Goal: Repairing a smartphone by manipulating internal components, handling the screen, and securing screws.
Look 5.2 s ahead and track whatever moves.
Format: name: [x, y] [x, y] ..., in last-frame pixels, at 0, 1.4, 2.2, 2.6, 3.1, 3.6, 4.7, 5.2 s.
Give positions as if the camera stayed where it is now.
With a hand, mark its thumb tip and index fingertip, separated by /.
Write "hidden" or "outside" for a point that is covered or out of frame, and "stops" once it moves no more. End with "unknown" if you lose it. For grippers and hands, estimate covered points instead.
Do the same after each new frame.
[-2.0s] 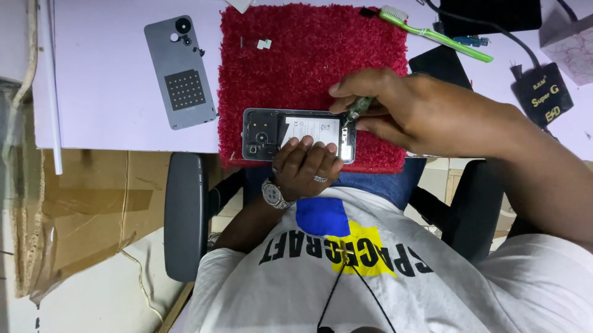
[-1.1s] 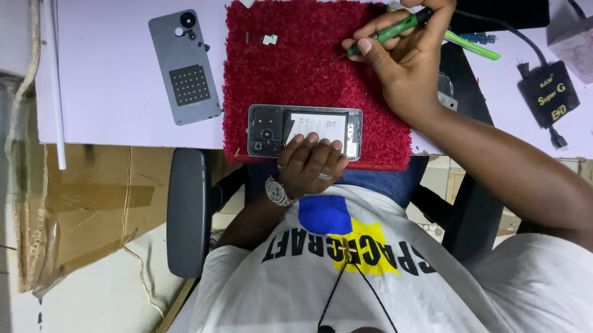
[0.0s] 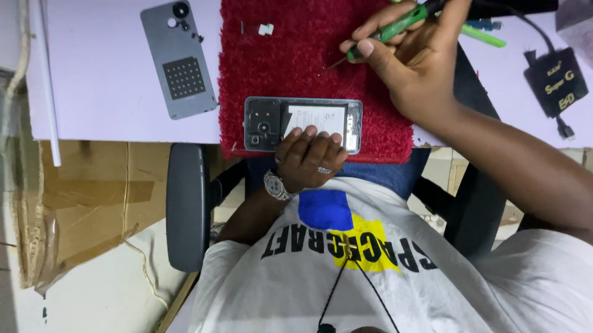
green precision screwdriver with black cap: [389, 31] [428, 89] [431, 88] [431, 90] [372, 119] [370, 117] [386, 97] [384, 97]
right hand: [362, 43]/outside [408, 90]/[458, 53] [411, 88]/[458, 54] [406, 93]/[457, 60] [374, 132]/[367, 104] [375, 126]/[347, 89] [359, 126]/[382, 83] [369, 122]/[370, 78]

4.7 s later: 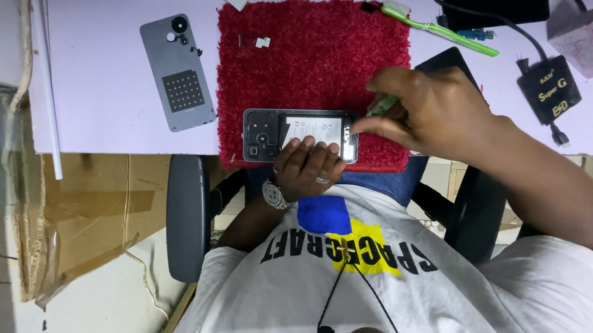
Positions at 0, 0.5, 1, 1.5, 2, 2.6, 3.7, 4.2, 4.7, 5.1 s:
green precision screwdriver with black cap: [381, 106] [378, 108] [404, 14] [394, 25] [395, 23] [426, 62] [415, 113] [415, 118] [416, 124] [353, 131]
right hand: [355, 135]/[377, 93] [364, 132]/[364, 90] [388, 23]/outside [372, 34]/outside [372, 33]/outside [399, 71]/[450, 26] [397, 118]/[436, 93] [397, 123]/[436, 102] [395, 129]/[438, 112] [370, 162]/[355, 143]

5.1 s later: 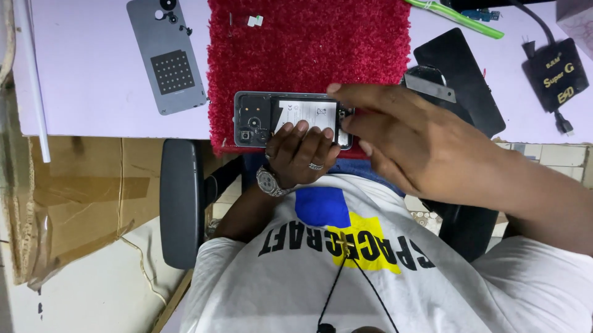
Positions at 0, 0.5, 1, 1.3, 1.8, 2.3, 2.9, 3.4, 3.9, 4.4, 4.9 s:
green precision screwdriver with black cap: [345, 113] [347, 118] [349, 122] [352, 117] [360, 112] [362, 109] [393, 7] outside [402, 26] [432, 109] [420, 108]
left hand: [337, 149]/[329, 131] [339, 149]/[328, 133] [339, 147]/[329, 132] [338, 148]/[328, 131] [338, 148]/[329, 132] [339, 148]/[331, 133] [340, 146]/[330, 132] [342, 147]/[331, 132] [340, 146]/[330, 133] [363, 171]/[336, 139] [360, 165]/[333, 138]
right hand: [362, 145]/[347, 126] [334, 139]/[341, 117] [335, 141]/[343, 112] [356, 133]/[322, 92] [357, 127]/[341, 95] [357, 123]/[349, 97] [362, 17]/outside [357, 4]/outside [374, 31]/outside [413, 108]/[467, 84] [402, 107]/[450, 89]

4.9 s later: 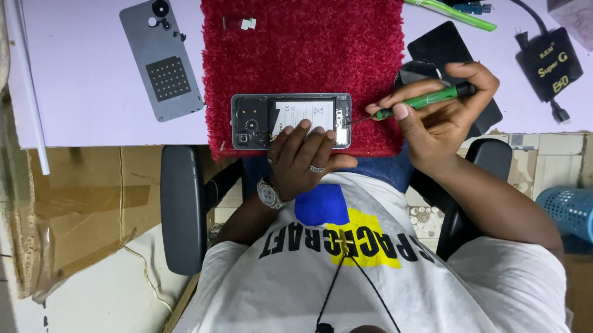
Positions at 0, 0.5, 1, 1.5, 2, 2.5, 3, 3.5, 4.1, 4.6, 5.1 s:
green precision screwdriver with black cap: [417, 103] [415, 104] [419, 106] [422, 107] [422, 106] [422, 107] [428, 101] [416, 102] [392, 120] [356, 120] [361, 112]
left hand: [359, 162]/[331, 136] [359, 161]/[330, 134] [344, 129]/[340, 130] [345, 126]/[341, 129] [344, 126]/[343, 129] [346, 129]/[344, 129] [359, 165]/[338, 144] [361, 159]/[337, 143] [362, 158]/[337, 143] [326, 152]/[326, 157] [326, 151]/[325, 155]
right hand: [399, 102]/[445, 82] [398, 102]/[444, 81] [399, 109]/[449, 84] [403, 110]/[454, 85] [403, 108]/[454, 85] [402, 111]/[450, 87] [402, 109]/[489, 80] [387, 114]/[461, 76] [395, 131]/[430, 95] [344, 138]/[356, 116] [343, 131]/[362, 114]

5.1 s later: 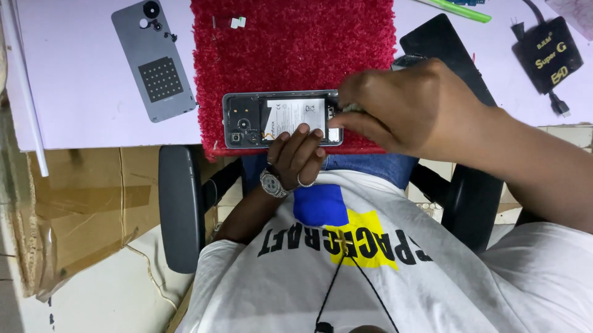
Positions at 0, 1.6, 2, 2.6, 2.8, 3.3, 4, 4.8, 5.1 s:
green precision screwdriver with black cap: [350, 108] [398, 125] [388, 128] [350, 129] [335, 129] [342, 132] [351, 137] [382, 28] [354, 5]
left hand: [321, 148]/[320, 152] [329, 140]/[329, 143] [329, 138]/[329, 141] [331, 140]/[329, 143] [330, 140]/[329, 143] [326, 141]/[323, 150] [327, 138]/[324, 150] [326, 139]/[324, 150] [327, 143]/[323, 151]
right hand: [333, 128]/[352, 110] [411, 120]/[394, 116] [403, 126]/[369, 125] [342, 161]/[348, 146] [347, 164]/[340, 140] [344, 159]/[348, 139] [346, 156]/[345, 126] [367, 42]/outside outside

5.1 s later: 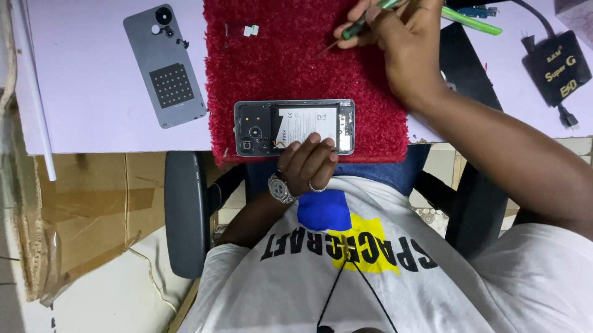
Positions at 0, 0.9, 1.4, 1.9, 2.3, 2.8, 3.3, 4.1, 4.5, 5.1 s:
green precision screwdriver with black cap: [367, 19] [344, 86] [367, 158] [374, 150] [434, 151] [406, 97] [401, 103] [402, 106] [396, 138] hidden
right hand: [378, 7]/outside [327, 97]/[348, 100] [349, 163]/[343, 155] [359, 160]/[350, 148] [404, 134]/[409, 110] [392, 104]/[450, 77] [389, 108]/[445, 84] [390, 110]/[447, 91] [386, 146]/[442, 126] [335, 169]/[338, 159]

